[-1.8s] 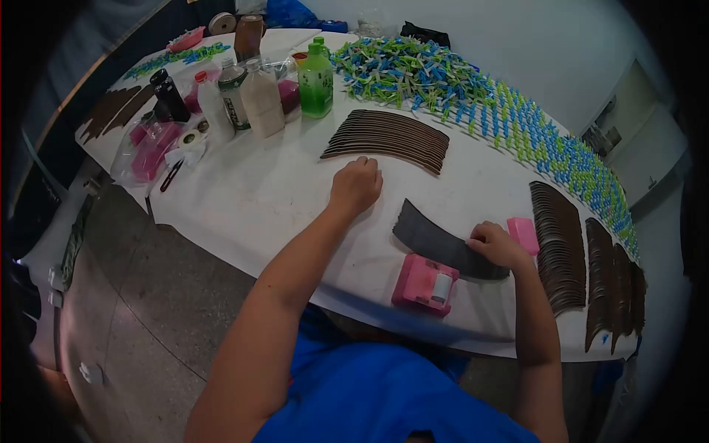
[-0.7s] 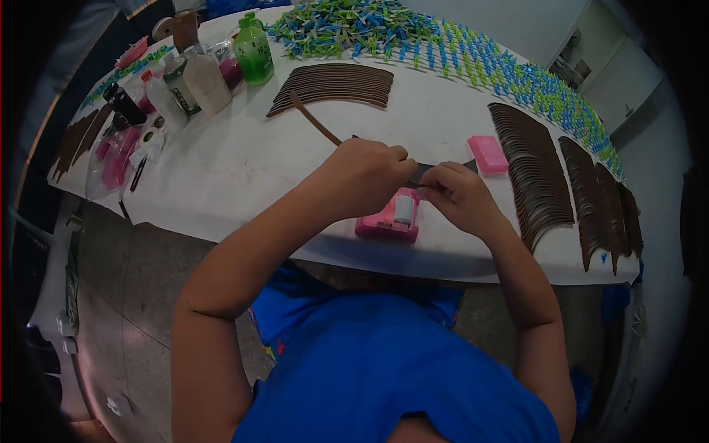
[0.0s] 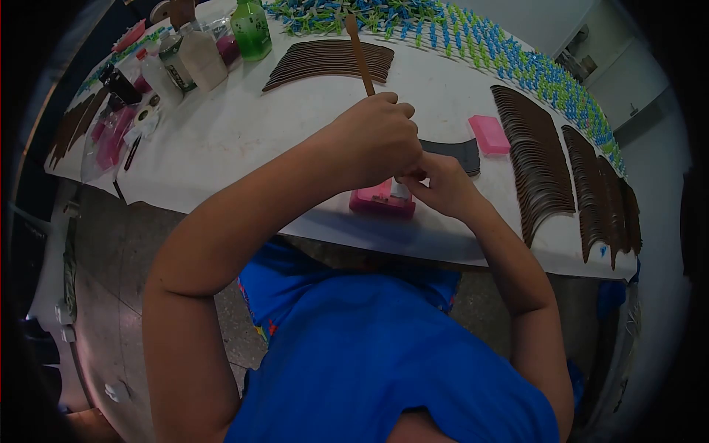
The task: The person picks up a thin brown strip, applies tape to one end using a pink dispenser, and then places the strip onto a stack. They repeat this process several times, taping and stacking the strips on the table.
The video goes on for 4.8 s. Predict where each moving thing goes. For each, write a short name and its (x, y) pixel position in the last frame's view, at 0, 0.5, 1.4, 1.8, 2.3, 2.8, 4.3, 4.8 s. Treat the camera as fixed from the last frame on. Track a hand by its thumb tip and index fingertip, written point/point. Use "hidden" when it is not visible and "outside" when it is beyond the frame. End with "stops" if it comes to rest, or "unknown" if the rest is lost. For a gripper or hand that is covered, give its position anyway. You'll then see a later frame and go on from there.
thin curved brown strip: (369, 89) (330, 112) (405, 184) (455, 191) (496, 152) (427, 140) (322, 87) (324, 84)
left hand: (388, 154)/(395, 160) (367, 160)/(378, 161) (380, 186)/(391, 179) (388, 185)/(401, 180) (417, 183)/(427, 173) (362, 142)/(369, 131) (315, 115)/(318, 112) (319, 110)/(311, 99)
right hand: (404, 181)/(401, 170) (410, 182)/(405, 170) (471, 204)/(464, 198) (524, 215)/(522, 208) (577, 146)/(571, 131) (531, 176)/(527, 170) (379, 99)/(385, 93) (374, 119)/(378, 101)

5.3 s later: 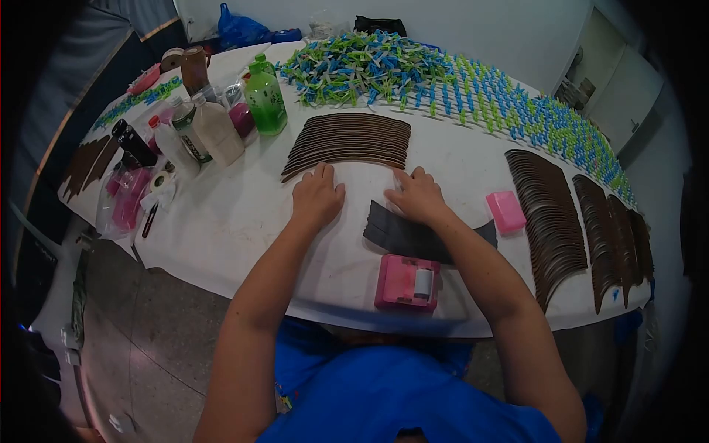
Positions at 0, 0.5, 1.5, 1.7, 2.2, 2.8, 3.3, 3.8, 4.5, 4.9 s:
thin curved brown strip: hidden hidden (417, 221) (416, 221) (353, 233) (366, 204) (391, 191) (343, 238) (425, 279) (467, 281)
left hand: (341, 187)/(330, 174) (335, 190)/(325, 178) (315, 196)/(300, 187) (312, 198)/(304, 194) (419, 247)/(418, 244) (406, 259)/(409, 257) (413, 260)/(412, 264) (393, 271)/(403, 271) (402, 284)/(413, 277) (415, 285)/(428, 280)
right hand: (389, 195)/(397, 172) (389, 196)/(400, 172) (459, 229)/(466, 226) (460, 231)/(466, 228) (445, 248)/(451, 244) (433, 277)/(433, 269) (423, 278)/(423, 269) (439, 281)/(433, 276) (492, 290)/(486, 286) (544, 289)/(542, 283)

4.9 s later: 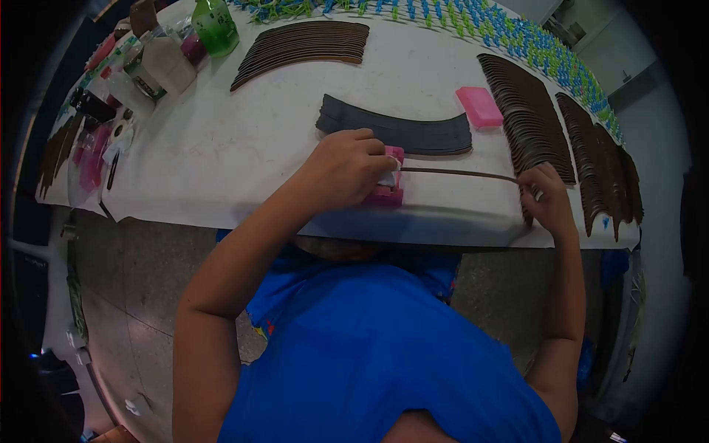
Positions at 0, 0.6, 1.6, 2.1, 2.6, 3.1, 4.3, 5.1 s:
thin curved brown strip: (438, 171) (482, 130) (334, 65) (297, 68) (293, 76) (297, 75) (293, 67) (294, 65)
left hand: (374, 173)/(389, 166) (400, 166)/(405, 151) (233, 123)/(236, 115) (258, 95)/(262, 85) (287, 106)/(282, 102) (293, 99)/(282, 86) (288, 91)/(275, 83) (277, 93)/(261, 88)
right hand: (529, 190)/(527, 182) (573, 124)/(569, 110) (424, 90)/(426, 76) (362, 63)/(363, 59) (358, 80)/(362, 71) (348, 102)/(356, 83) (368, 98)/(373, 87) (426, 128)/(432, 123)

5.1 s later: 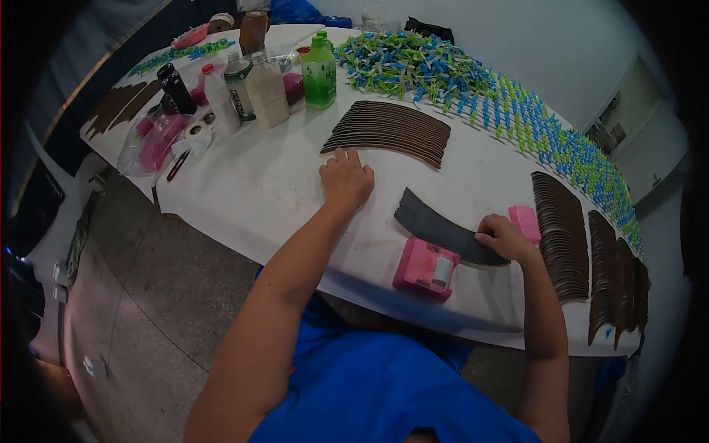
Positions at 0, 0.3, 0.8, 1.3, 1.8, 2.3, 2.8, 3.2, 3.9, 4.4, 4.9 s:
thin curved brown strip: (441, 218) (446, 217) (443, 225) (421, 184) (419, 184) (382, 235) (448, 270) (479, 281) (535, 254) (470, 231) (446, 210)
left hand: (364, 169)/(350, 158) (371, 170)/(366, 162) (427, 229)/(427, 225) (434, 243)/(437, 244) (431, 244)/(436, 248) (422, 264)/(435, 261) (426, 267)/(436, 263) (429, 266)/(441, 264) (460, 272)/(468, 264) (394, 226)/(401, 215) (342, 216)/(347, 206)
right hand: (478, 238)/(483, 234) (478, 234)/(484, 230) (482, 249)/(486, 245) (448, 266)/(449, 259) (446, 267)/(445, 255) (466, 278)/(460, 273) (494, 291)/(490, 286) (533, 306)/(533, 301) (608, 245)/(606, 232) (542, 269)/(541, 263) (529, 254)/(518, 238)

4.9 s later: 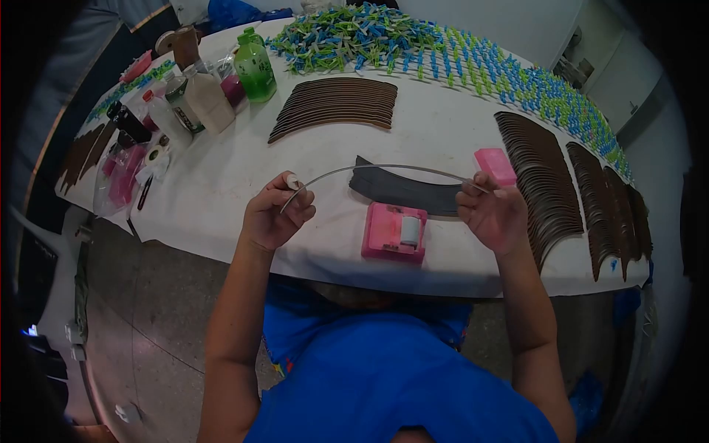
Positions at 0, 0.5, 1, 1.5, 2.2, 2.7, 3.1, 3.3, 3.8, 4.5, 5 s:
thin curved brown strip: (385, 165) (356, 136) (324, 127) (326, 134) (331, 128) stops
thin curved brown strip: hidden hidden hidden hidden hidden hidden hidden hidden (404, 179) (397, 182) (339, 159)
left hand: (287, 197)/(288, 186) (276, 169)/(280, 165) (301, 143)/(306, 137) (322, 165)/(318, 157) (329, 153)/(319, 139) (327, 152)/(318, 139) (305, 162)/(293, 153) (300, 162)/(288, 154) (300, 161)/(287, 153) (381, 185)/(383, 182) (383, 206)/(391, 202)
right hand: (497, 193)/(480, 179) (437, 149)/(435, 139) (385, 126)/(385, 121) (389, 145)/(392, 136) (376, 157)/(383, 137) (377, 156)/(387, 135) (413, 169)/(416, 156) (435, 186)/(440, 178) (446, 189)/(452, 185) (435, 193)/(436, 186) (421, 224)/(416, 216)

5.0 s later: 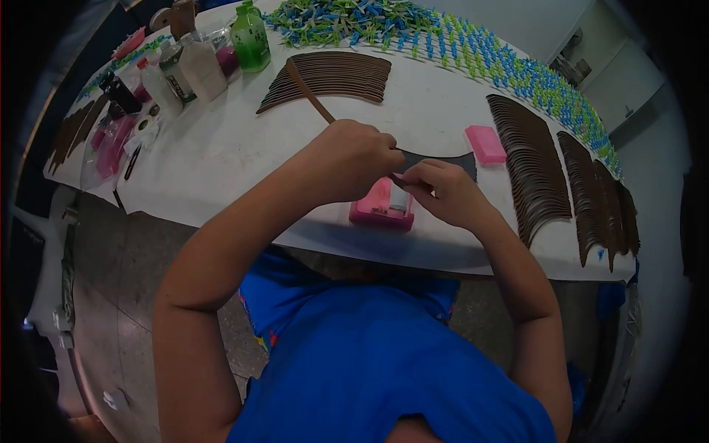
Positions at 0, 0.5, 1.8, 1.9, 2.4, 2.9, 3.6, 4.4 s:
thin curved brown strip: (331, 120) (353, 109) (426, 199) (436, 200) (486, 179) (470, 161) (375, 105) (317, 98)
left hand: (374, 168)/(382, 164) (377, 169)/(385, 172) (381, 195)/(392, 189) (383, 195)/(395, 190) (405, 196)/(418, 190) (389, 175)/(396, 163) (276, 145)/(285, 132) (293, 114)/(297, 112)
right hand: (411, 189)/(407, 180) (401, 192)/(399, 183) (503, 221)/(500, 215) (511, 223)/(509, 217) (559, 189)/(558, 177) (560, 150)/(556, 140) (456, 140)/(457, 126) (375, 100)/(377, 97)

